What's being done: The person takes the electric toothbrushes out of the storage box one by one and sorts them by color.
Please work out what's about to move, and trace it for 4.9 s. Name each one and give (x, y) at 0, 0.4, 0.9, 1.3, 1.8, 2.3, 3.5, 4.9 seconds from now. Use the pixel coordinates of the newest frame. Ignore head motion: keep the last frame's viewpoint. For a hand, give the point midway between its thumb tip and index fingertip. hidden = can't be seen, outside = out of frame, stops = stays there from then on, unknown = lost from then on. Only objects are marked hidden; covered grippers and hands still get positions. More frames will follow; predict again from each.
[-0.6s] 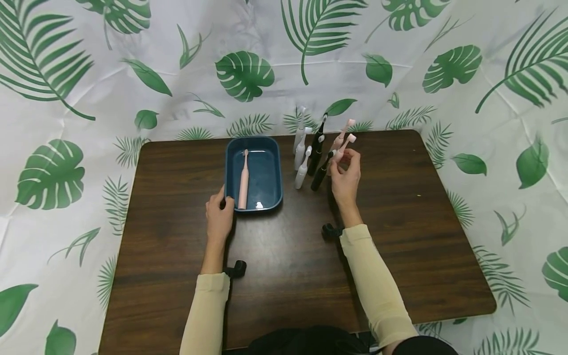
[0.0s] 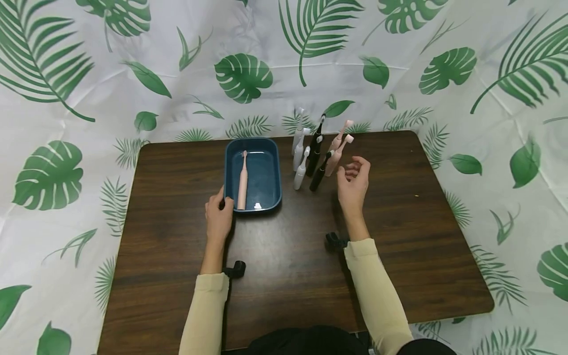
pink electric toothbrush: (243, 181) (243, 181) (243, 181) (243, 181) (243, 181) (241, 182) (246, 173) (312, 183)
right hand: (348, 163) (328, 175) (284, 179) (258, 172) (247, 173) (244, 179) (250, 169) (317, 184)

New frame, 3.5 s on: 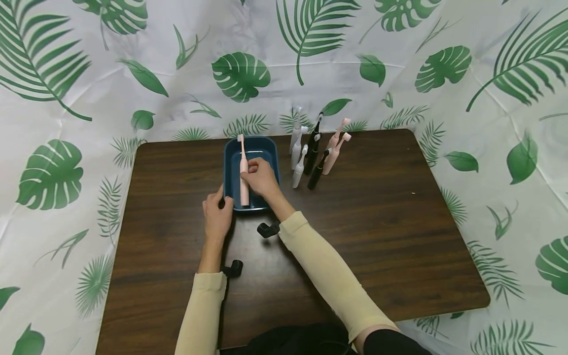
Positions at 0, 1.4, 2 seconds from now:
pink electric toothbrush: (244, 173) (311, 181) (345, 179)
right hand: (248, 168) (316, 182) (349, 180)

